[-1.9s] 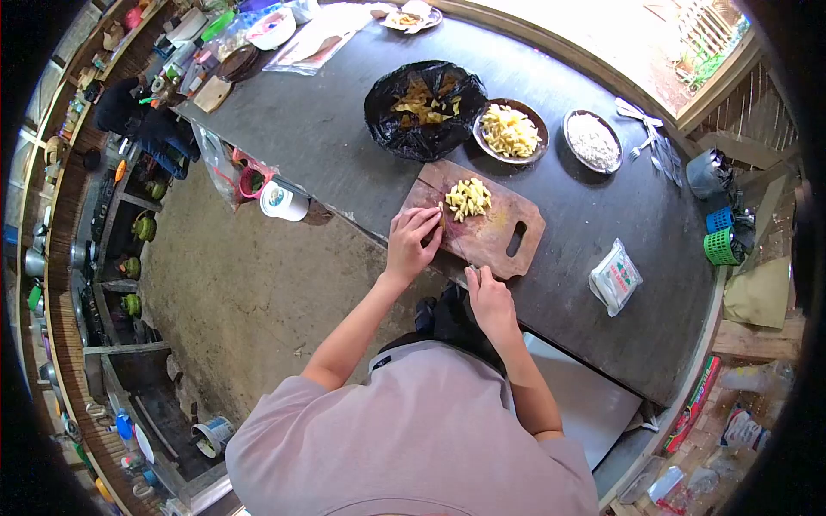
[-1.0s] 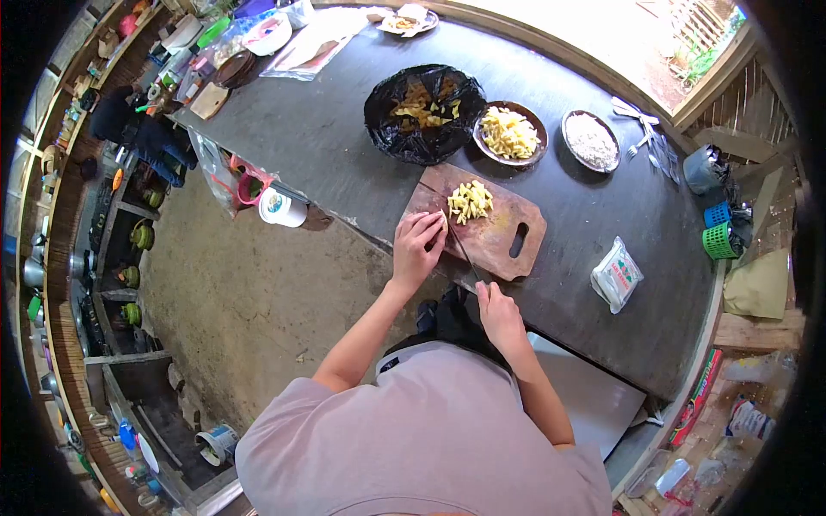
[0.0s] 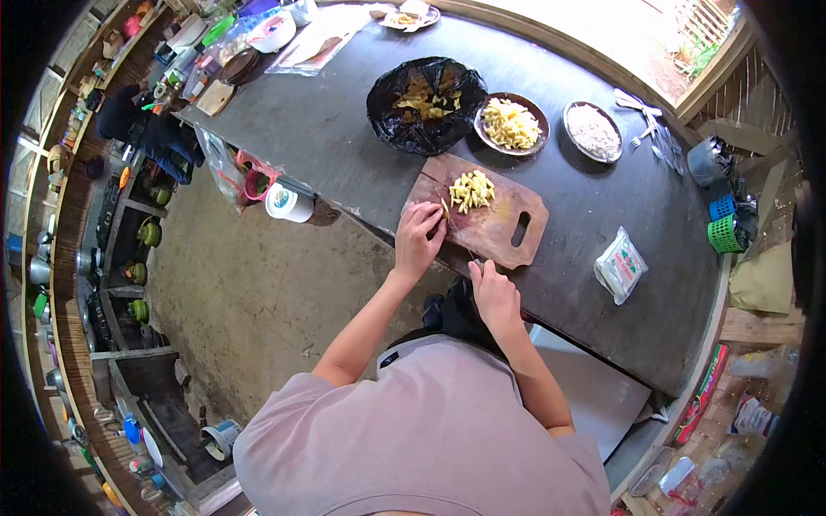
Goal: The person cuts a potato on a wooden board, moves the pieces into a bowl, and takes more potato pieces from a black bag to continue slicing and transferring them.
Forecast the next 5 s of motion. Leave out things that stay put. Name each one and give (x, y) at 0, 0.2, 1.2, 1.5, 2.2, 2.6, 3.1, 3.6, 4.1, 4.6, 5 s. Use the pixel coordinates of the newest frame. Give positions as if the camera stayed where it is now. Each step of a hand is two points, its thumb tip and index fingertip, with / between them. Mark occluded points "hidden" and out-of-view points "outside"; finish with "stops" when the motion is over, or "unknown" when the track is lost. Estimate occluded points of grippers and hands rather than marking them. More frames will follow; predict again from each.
right hand: (470, 262)/(485, 272) (468, 258)/(484, 270) (473, 262)/(487, 275) (479, 265)/(493, 275) (469, 255)/(483, 267) (480, 263)/(488, 276) (480, 265)/(496, 277) (479, 262)/(493, 273) (480, 278)/(493, 291) (479, 271)/(493, 283) (474, 271)/(491, 283)

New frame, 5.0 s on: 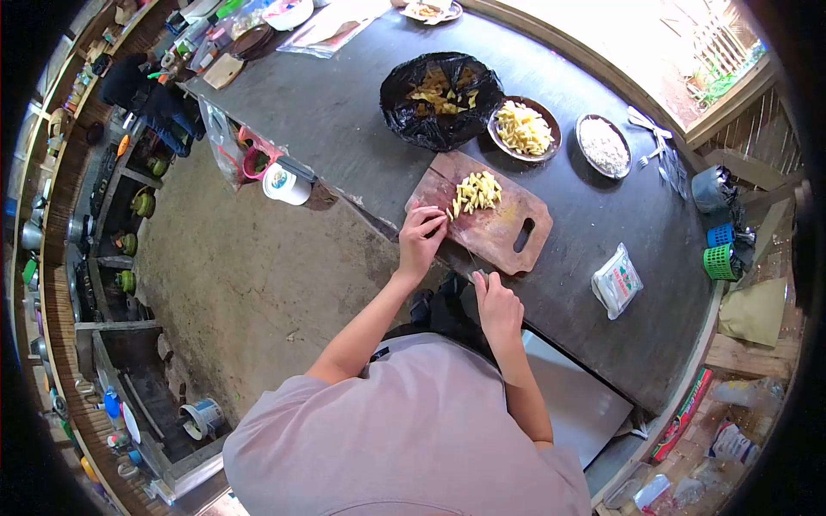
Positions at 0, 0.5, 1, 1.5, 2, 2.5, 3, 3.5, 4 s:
kitchen knife: (470, 261) (464, 246) (472, 262) (514, 244) (520, 228) (543, 234) (541, 237) (537, 237) (506, 244)
yellow potato piece: (445, 217) (447, 216) (449, 217) (462, 204) (474, 202) hidden hidden hidden hidden
left hand: (444, 220)/(445, 212) (444, 220)/(445, 213) (447, 220)/(445, 213) (461, 208)/(458, 197) (472, 207)/(468, 193) (440, 148)/(432, 131) (433, 103)/(429, 99) (433, 99)/(425, 95) (450, 194)/(449, 187)
right hand: (475, 273)/(489, 286) (470, 259)/(482, 274) (481, 279)/(482, 294) (519, 250)/(519, 270) (525, 239)/(528, 259) (541, 244)/(544, 259) (540, 247)/(542, 259) (535, 247)/(537, 259) (504, 255)/(509, 266)

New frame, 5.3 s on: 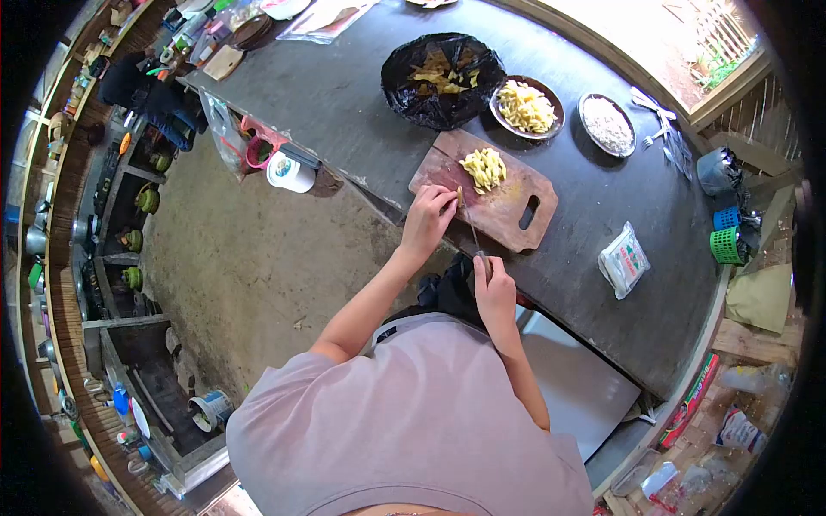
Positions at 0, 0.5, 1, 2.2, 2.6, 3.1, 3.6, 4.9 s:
kitchen knife: (476, 241) (477, 243) (481, 240) (487, 245) (485, 240) (486, 239) (487, 238) (496, 224)
left hand: (453, 200)/(453, 191) (453, 204)/(454, 194) (455, 202)/(456, 193) (456, 200)/(456, 193) (454, 201)/(455, 193) (454, 201)/(454, 193) (455, 202)/(454, 194) (409, 173)/(406, 163)
right hand: (478, 255)/(483, 259) (481, 256)/(486, 263) (486, 252)/(491, 261) (493, 258)/(502, 276) (492, 253)/(502, 269) (492, 251)/(507, 266) (493, 248)/(507, 263) (503, 240)/(509, 261)

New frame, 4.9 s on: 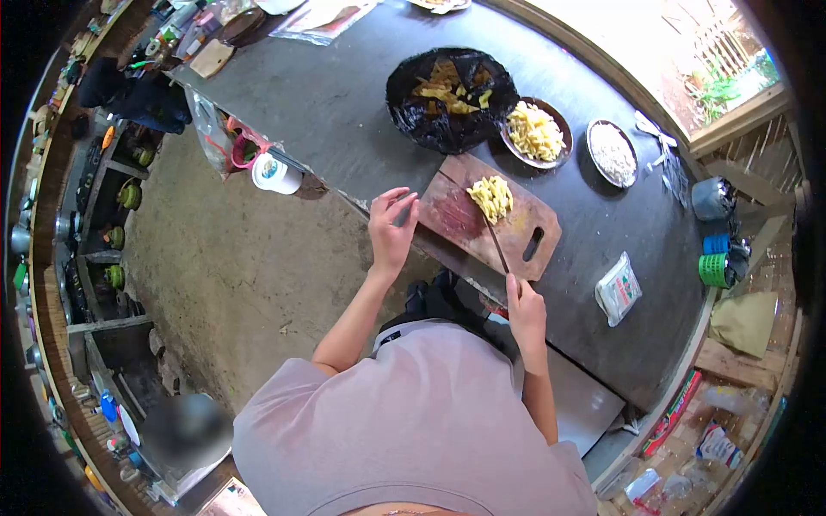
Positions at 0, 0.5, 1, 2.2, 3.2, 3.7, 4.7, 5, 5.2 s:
kitchen knife: (501, 255) (522, 232) (535, 212) (526, 239) (530, 245) (529, 243) (505, 254) stops
yellow potato piece: hidden hidden hidden hidden hidden (428, 85) (468, 214) stops
left hand: (416, 202)/(413, 191) (432, 97)/(428, 79) (422, 106)/(424, 78) (430, 103)/(427, 102) (420, 92)/(419, 84) (428, 80)/(415, 61) (462, 225)/(456, 208) (468, 226)/(464, 209) (466, 227)/(467, 209)
right hand: (508, 273)/(511, 291) (529, 250)/(523, 268) (544, 237)/(538, 255) (532, 252)/(532, 268) (534, 257)/(532, 271) (534, 256)/(534, 273) (510, 261)/(516, 266) (508, 265)/(513, 270) (507, 266)/(512, 273)

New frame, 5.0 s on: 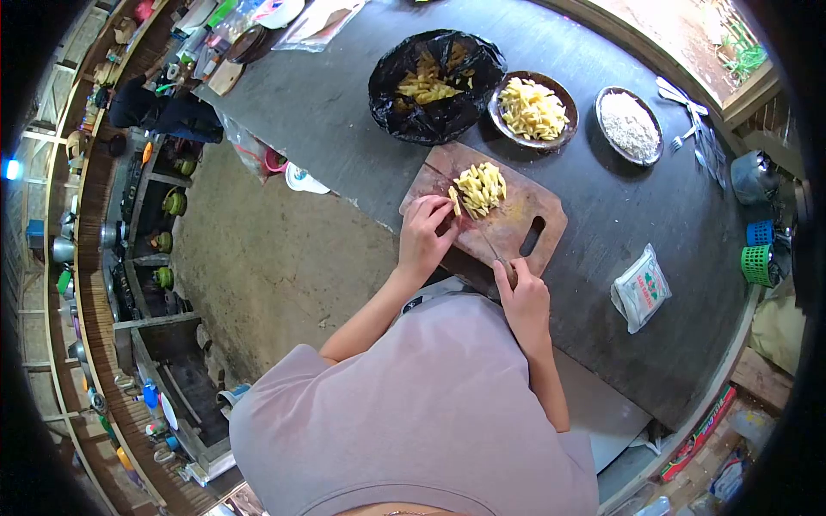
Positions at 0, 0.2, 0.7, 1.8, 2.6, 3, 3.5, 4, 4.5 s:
right hand: (497, 261)/(508, 267) (496, 262)/(507, 270) (494, 260)/(507, 271) (496, 257)/(513, 271) (495, 268)/(509, 284) (495, 268)/(511, 284) (493, 258)/(510, 272) (492, 255)/(509, 270) (496, 265)/(513, 280)

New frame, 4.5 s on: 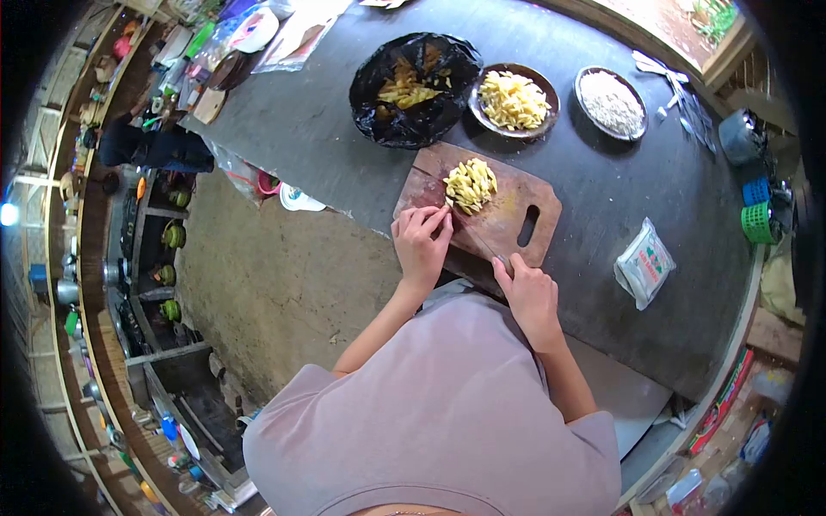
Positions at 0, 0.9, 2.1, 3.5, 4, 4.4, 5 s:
right hand: (495, 258)/(515, 272) (492, 264)/(512, 278) (500, 275)/(518, 288) (484, 260)/(501, 274) (497, 271)/(514, 285) (497, 273)/(515, 287) (489, 268)/(505, 283)

